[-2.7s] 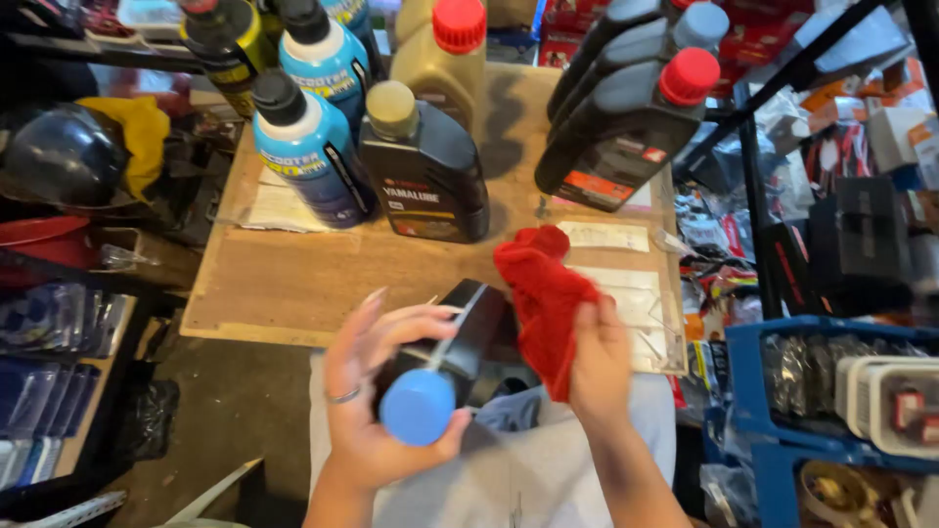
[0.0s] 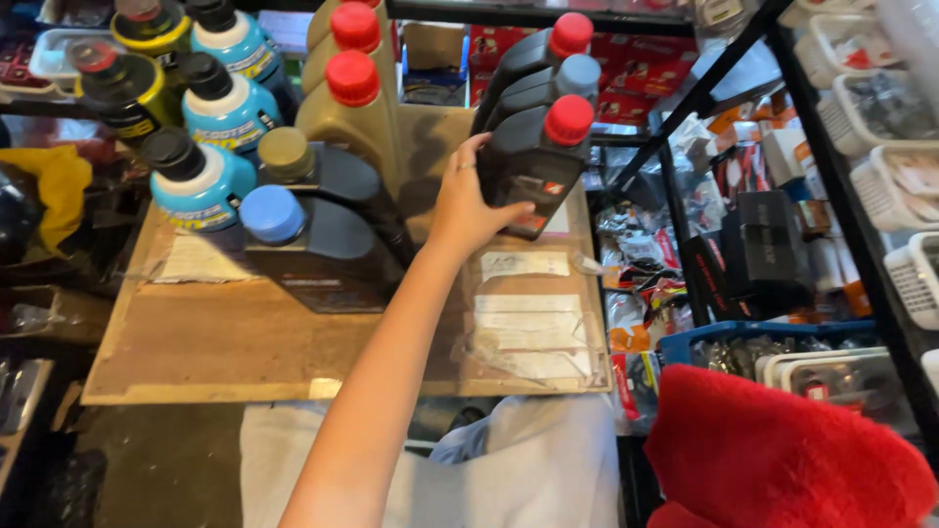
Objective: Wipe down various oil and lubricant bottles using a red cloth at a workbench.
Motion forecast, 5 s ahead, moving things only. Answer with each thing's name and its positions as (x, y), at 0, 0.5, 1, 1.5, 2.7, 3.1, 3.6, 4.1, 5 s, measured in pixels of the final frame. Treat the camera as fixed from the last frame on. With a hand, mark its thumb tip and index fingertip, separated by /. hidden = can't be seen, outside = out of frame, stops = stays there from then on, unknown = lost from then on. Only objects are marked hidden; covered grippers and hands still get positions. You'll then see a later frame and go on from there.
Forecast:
black Yamalube oil bottle with red cap: (531, 169) (553, 247) (529, 401) (512, 416) (515, 375) (523, 327) (522, 352) (514, 341) (514, 341)
red cloth: hidden hidden (616, 383) (571, 385) (594, 395) (551, 388) (589, 392) (513, 490) (471, 489)
left hand: (528, 209)/(485, 132) (528, 271)/(525, 220) (532, 421)/(499, 372) (514, 437)/(487, 388) (523, 403)/(473, 358) (419, 446)/(457, 350) (517, 410)/(478, 352) (494, 429)/(528, 422) outside/(437, 409)

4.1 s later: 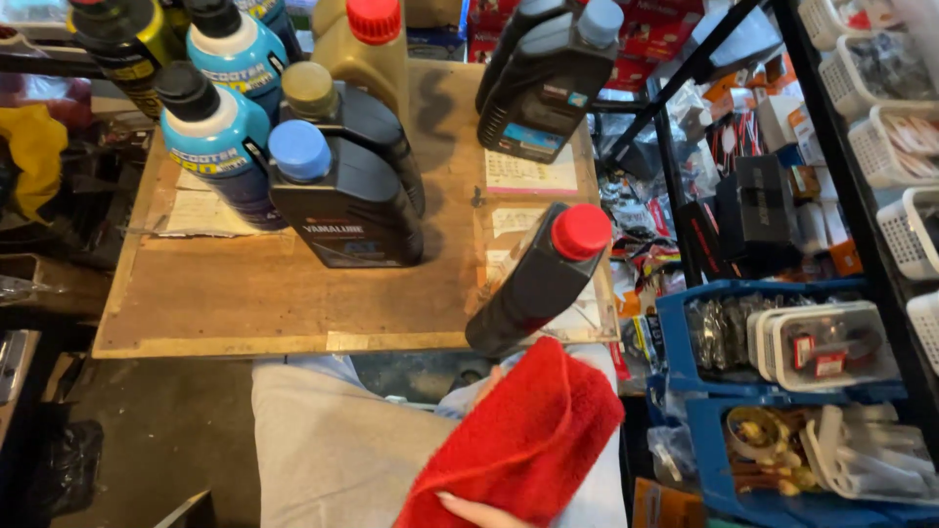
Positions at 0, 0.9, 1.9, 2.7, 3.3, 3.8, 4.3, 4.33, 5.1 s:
black Yamalube oil bottle with red cap: (538, 282) (538, 282) (538, 282) (557, 291) (532, 298) (534, 266) (553, 262) stops
red cloth: (521, 437) (494, 422) (555, 425) (601, 326) (576, 334) (592, 314) (582, 337) (581, 336) (532, 362)
left hand: (505, 378)/(538, 372) (481, 454)/(458, 351) (474, 372)/(456, 307) (551, 354)/(544, 248) (507, 329)/(476, 267) (546, 358)/(501, 321) (423, 428)/(437, 382) (419, 425)/(433, 380) (471, 395)/(467, 357)
right hand: (573, 488)/(580, 473) (565, 416)/(551, 399) (625, 386)/(604, 384) (611, 293)/(586, 246) (615, 247)/(557, 241) (543, 365)/(579, 304) (478, 411)/(493, 335) (484, 408)/(496, 335) (516, 393)/(496, 352)

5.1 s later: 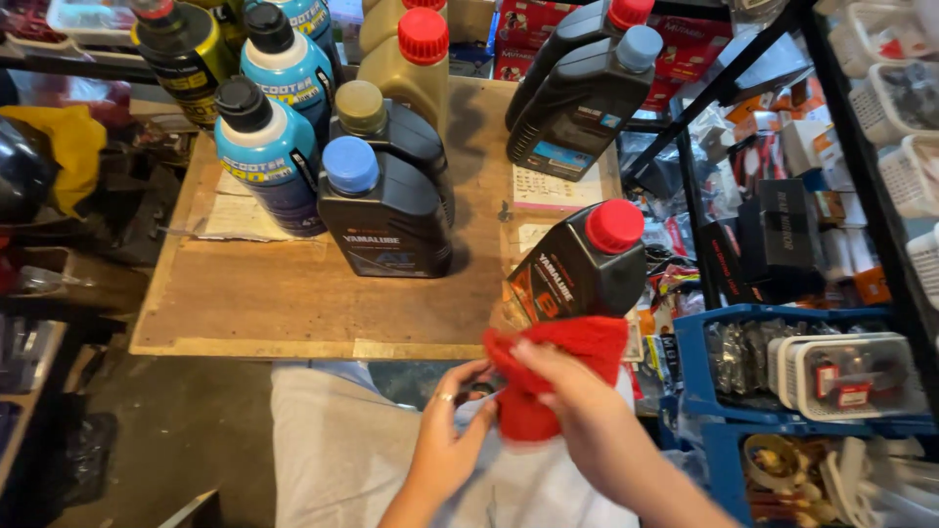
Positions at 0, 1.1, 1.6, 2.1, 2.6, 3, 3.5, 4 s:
black Yamalube oil bottle with red cap: (575, 271) (575, 271) (575, 271) (576, 259) (562, 274) (539, 232) (499, 246) (504, 266)
red cloth: (555, 370) (587, 423) (568, 439) (709, 280) (624, 309) (616, 307) (619, 316) (602, 331)
left hand: (490, 399)/(487, 361) (504, 347)/(502, 343) (650, 387)/(633, 338) (597, 300)/(545, 217) (581, 308)/(527, 229) (541, 283)/(511, 190) (522, 307)/(472, 213) (541, 347)/(471, 210)
right hand: (536, 400)/(518, 357) (738, 453)/(685, 386) (588, 428)/(587, 444) (588, 329)/(612, 281) (545, 357)/(607, 296) (519, 284)/(601, 217) (493, 288)/(578, 207) (554, 327)/(570, 240)

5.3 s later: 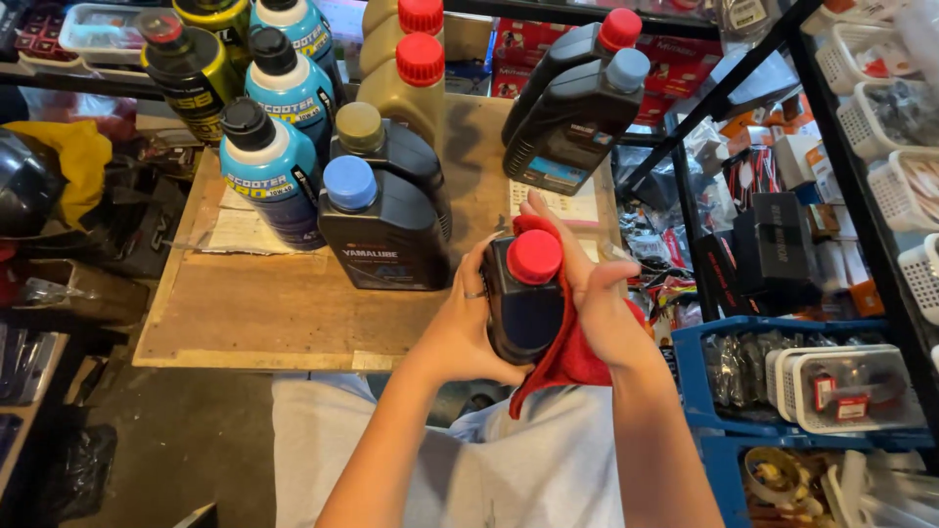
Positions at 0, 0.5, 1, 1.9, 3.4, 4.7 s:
black Yamalube oil bottle with red cap: (524, 298) (525, 310) (526, 301) (551, 293) (552, 291) (547, 285)
red cloth: (575, 349) (581, 355) (602, 348) (629, 355) (579, 371) (595, 348)
left hand: (536, 371)/(494, 238) (536, 381)/(500, 247) (535, 378)/(502, 244) (566, 318)/(526, 276) (584, 340)/(512, 220) (592, 324)/(488, 254)
right hand: (630, 261)/(534, 199) (617, 294)/(534, 225) (561, 399)/(569, 284) (585, 368)/(605, 269) (649, 372)/(607, 285) (645, 350)/(615, 266)

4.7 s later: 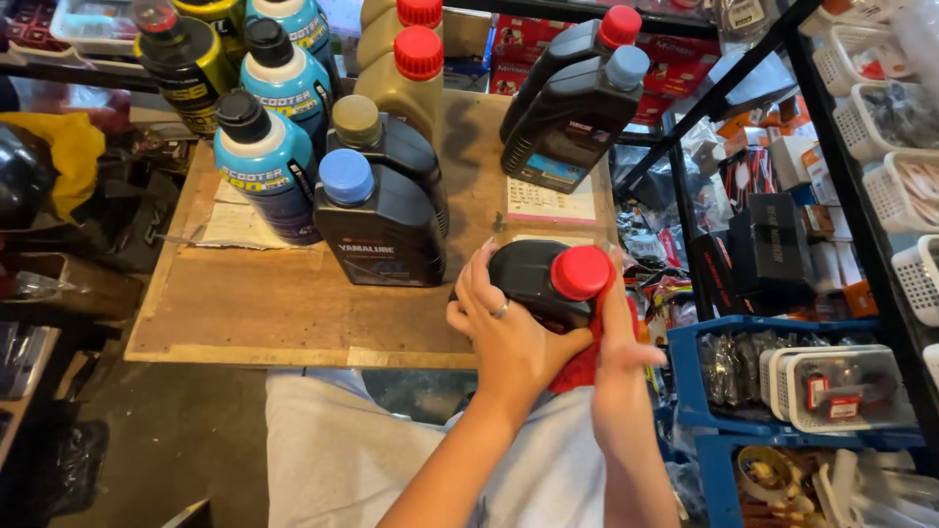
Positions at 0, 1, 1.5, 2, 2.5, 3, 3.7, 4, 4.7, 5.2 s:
black Yamalube oil bottle with red cap: (543, 286) (537, 295) (538, 285) (563, 262) (551, 270) (547, 289) (574, 263) (549, 278) (530, 301) (542, 301)
red cloth: (590, 349) (568, 380) (560, 358) (590, 333) (583, 314) (561, 379) (574, 358) (556, 378) (577, 360) (571, 349)
left hand: (587, 326)/(484, 253) (542, 339)/(510, 271) (542, 326)/(510, 274) (532, 314)/(512, 291) (536, 314)/(511, 284) (545, 332)/(509, 283) (532, 318)/(512, 287) (536, 326)/(510, 280) (542, 327)/(521, 280) (550, 330)/(526, 287)
right hand: (640, 352)/(611, 268) (665, 334)/(608, 267) (699, 315)/(590, 239) (471, 428)/(494, 292) (511, 394)/(519, 303) (603, 296)/(623, 251) (490, 309)/(487, 283) (606, 356)/(579, 346) (530, 221)/(550, 250) (589, 206)/(604, 283)

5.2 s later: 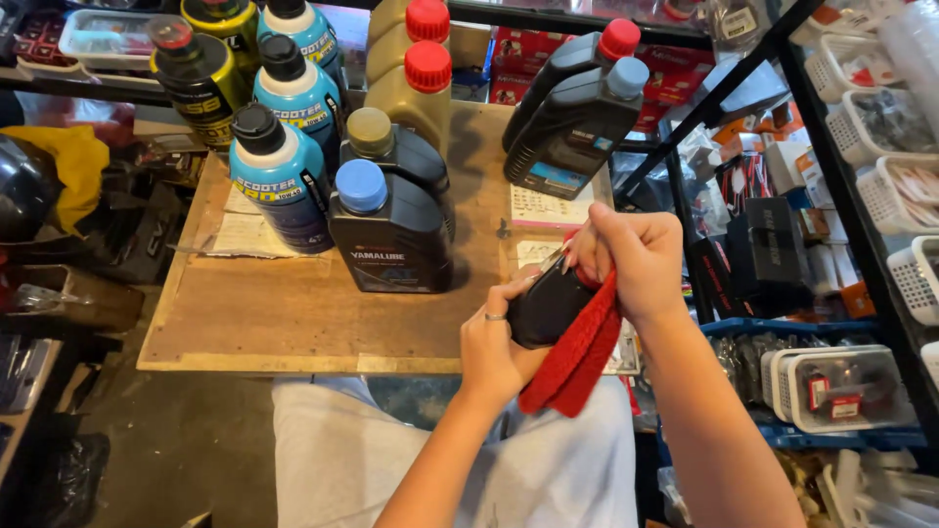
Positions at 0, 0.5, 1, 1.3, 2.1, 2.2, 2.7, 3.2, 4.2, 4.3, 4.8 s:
black Yamalube oil bottle with red cap: (547, 302) (525, 310) (530, 298) (533, 299) (530, 297) (530, 296) (527, 297) (519, 292) (540, 290) (528, 294) (514, 299)
red cloth: (577, 349) (557, 341) (559, 332) (568, 317) (567, 308) (565, 316) (575, 319) (564, 318) (563, 349) (555, 336) (540, 353)
left hand: (555, 330)/(531, 288) (539, 321)/(520, 283) (542, 330)/(517, 281) (546, 335)/(516, 277) (535, 333)/(507, 278) (536, 333)/(507, 278) (536, 341)/(509, 283) (527, 334)/(506, 282) (533, 340)/(507, 287) (533, 342)/(507, 285) (526, 330)/(509, 285)
right hand: (592, 209)/(608, 284) (535, 283)/(523, 273) (554, 223)/(556, 236) (547, 250)/(554, 219) (542, 267)/(543, 218) (542, 252)/(553, 226) (539, 268)/(550, 242) (563, 207)/(563, 245) (598, 298)/(627, 227) (566, 282)/(611, 216) (557, 219)/(571, 200)

